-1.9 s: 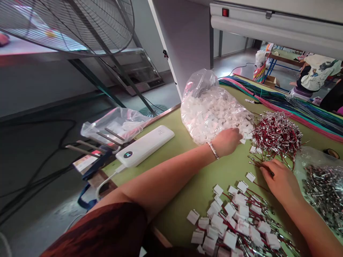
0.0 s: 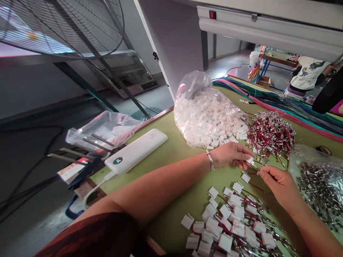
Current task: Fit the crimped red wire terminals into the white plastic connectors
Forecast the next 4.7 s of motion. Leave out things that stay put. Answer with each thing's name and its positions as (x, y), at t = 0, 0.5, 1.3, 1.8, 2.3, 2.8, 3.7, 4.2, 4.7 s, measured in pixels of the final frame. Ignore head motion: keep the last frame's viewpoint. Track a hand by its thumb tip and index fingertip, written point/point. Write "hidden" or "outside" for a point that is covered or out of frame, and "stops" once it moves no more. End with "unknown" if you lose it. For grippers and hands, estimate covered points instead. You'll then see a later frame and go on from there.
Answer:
white plastic connector: (250, 160) (252, 167) hidden hidden hidden hidden hidden hidden hidden
white plastic connector: hidden hidden hidden (244, 139) (250, 155) (254, 162) (247, 175) stops
red wire with crimped terminals: hidden hidden (257, 170) (260, 164) (258, 166) (260, 170) (257, 186) stops
white plastic connector: hidden hidden hidden hidden hidden hidden hidden (233, 148) (247, 158)
left hand: (254, 160)/(253, 159) (256, 172)/(254, 167) (235, 143)/(237, 143) (242, 144)/(248, 138) (251, 154)/(252, 152) (255, 163)/(254, 160) (229, 137)/(224, 138) (234, 150)/(233, 148) (251, 156)/(252, 156)
right hand: (260, 172)/(258, 178) (259, 173)/(259, 182) (259, 172)/(258, 172) (263, 169)/(261, 169) (261, 170)/(260, 177) (260, 168)/(260, 179) (257, 171)/(258, 172) (261, 170)/(261, 174) (260, 172)/(260, 178)

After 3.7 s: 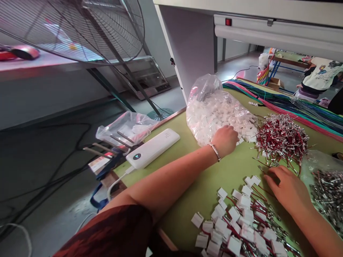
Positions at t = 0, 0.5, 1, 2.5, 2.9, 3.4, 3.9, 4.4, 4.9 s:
white plastic connector: hidden (242, 150) (257, 161) (260, 177) (257, 178) stops
red wire with crimped terminals: hidden (266, 167) (265, 172) (266, 182) (267, 186) (269, 190) stops
white plastic connector: hidden hidden hidden hidden hidden (264, 157) (249, 151) (251, 150) (256, 154)
red wire with crimped terminals: hidden hidden hidden hidden hidden hidden (262, 163) (269, 169) (265, 167)
left hand: (238, 139)/(233, 140) (243, 153)/(241, 150) (261, 159)/(262, 160) (269, 184)/(264, 182) (262, 157)/(261, 157) (266, 160)/(265, 158) (256, 148)/(254, 148) (251, 149)/(256, 146) (258, 152)/(257, 152)
right hand: (267, 175)/(268, 176) (271, 175)/(271, 179) (270, 177)/(269, 183) (267, 180)/(272, 191) (263, 187)/(265, 201) (294, 167)/(296, 177) (268, 166)/(266, 165) (283, 164)/(282, 166) (271, 170)/(269, 173)

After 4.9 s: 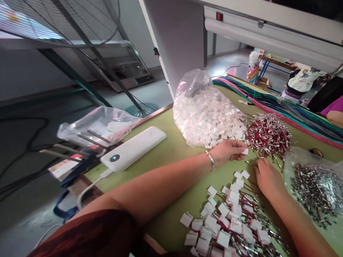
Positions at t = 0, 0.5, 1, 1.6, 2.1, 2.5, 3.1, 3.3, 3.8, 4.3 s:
white plastic connector: (245, 151) (248, 158) (248, 160) (249, 164) (243, 166) (241, 177) stops
red wire with crimped terminals: (253, 163) (254, 166) (255, 165) (253, 168) (250, 173) (252, 188) stops
left hand: (247, 150)/(246, 149) (251, 158)/(250, 156) (250, 160)/(249, 158) (253, 164)/(247, 163) (237, 140)/(230, 137) (233, 144)/(234, 142) (239, 147)/(242, 144) (257, 160)/(258, 167) (247, 149)/(249, 156) (252, 160)/(252, 164)
right hand: (258, 166)/(256, 169) (255, 168)/(257, 177) (259, 167)/(260, 174) (255, 172)/(252, 176) (250, 174)/(247, 177) (269, 166)/(268, 173) (275, 161)/(275, 165) (257, 171)/(255, 175) (295, 166)/(296, 170) (289, 163)/(287, 163)

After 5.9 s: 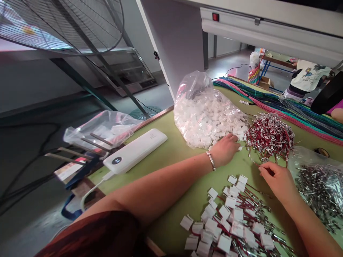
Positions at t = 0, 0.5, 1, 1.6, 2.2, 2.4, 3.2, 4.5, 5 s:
white plastic connector: (240, 148) (251, 158) (250, 162) (249, 171) (253, 171) (250, 174) (246, 180) stops
red wire with crimped terminals: (263, 165) (263, 163) (259, 166) (254, 173) (259, 172) (263, 178) (256, 194) stops
white plastic connector: hidden hidden hidden hidden hidden hidden hidden (240, 154) (248, 158)
left hand: (239, 148)/(237, 150) (248, 159)/(249, 163) (251, 160)/(256, 163) (253, 170)/(249, 170) (256, 169)/(255, 170) (255, 170)/(256, 172) (232, 145)/(225, 144) (236, 155)/(244, 158) (249, 162)/(252, 158)
right hand: (261, 167)/(260, 171) (266, 167)/(262, 168) (263, 169)/(259, 170) (257, 174)/(255, 181) (258, 173)/(259, 179) (285, 160)/(286, 170) (280, 186)/(282, 191) (264, 169)/(264, 173) (262, 168)/(261, 176)

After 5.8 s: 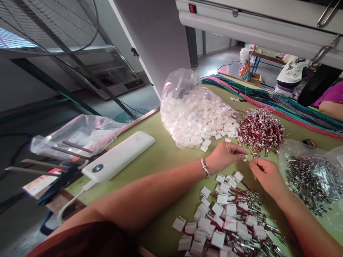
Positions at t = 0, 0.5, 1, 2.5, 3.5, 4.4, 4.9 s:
left hand: (246, 158)/(248, 156) (245, 164)/(260, 156) (241, 150)/(245, 151) (248, 166)/(246, 163) (230, 146)/(232, 146) (245, 155)/(246, 153) (248, 147)/(247, 153)
right hand: (248, 163)/(253, 175) (248, 164)/(248, 172) (293, 159)/(291, 160) (251, 166)/(253, 174) (265, 152)/(263, 153) (252, 158)/(252, 162) (266, 156)/(263, 159)

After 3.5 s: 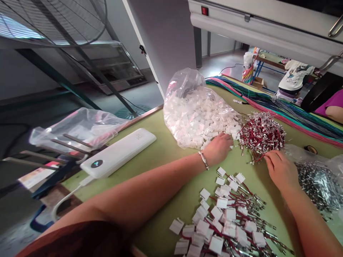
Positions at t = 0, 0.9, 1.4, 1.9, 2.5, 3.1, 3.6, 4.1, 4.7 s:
white plastic connector: hidden hidden hidden (242, 152) (248, 161) (248, 167) hidden hidden hidden
left hand: (231, 148)/(233, 149) (247, 158)/(248, 157) (250, 151)/(249, 156) (244, 155)/(244, 157) (248, 163)/(250, 167) (243, 168)/(246, 172) (242, 156)/(245, 155) (240, 149)/(244, 151) (252, 162)/(252, 162)
right hand: (266, 157)/(264, 158) (254, 162)/(254, 166) (267, 161)/(264, 164) unknown

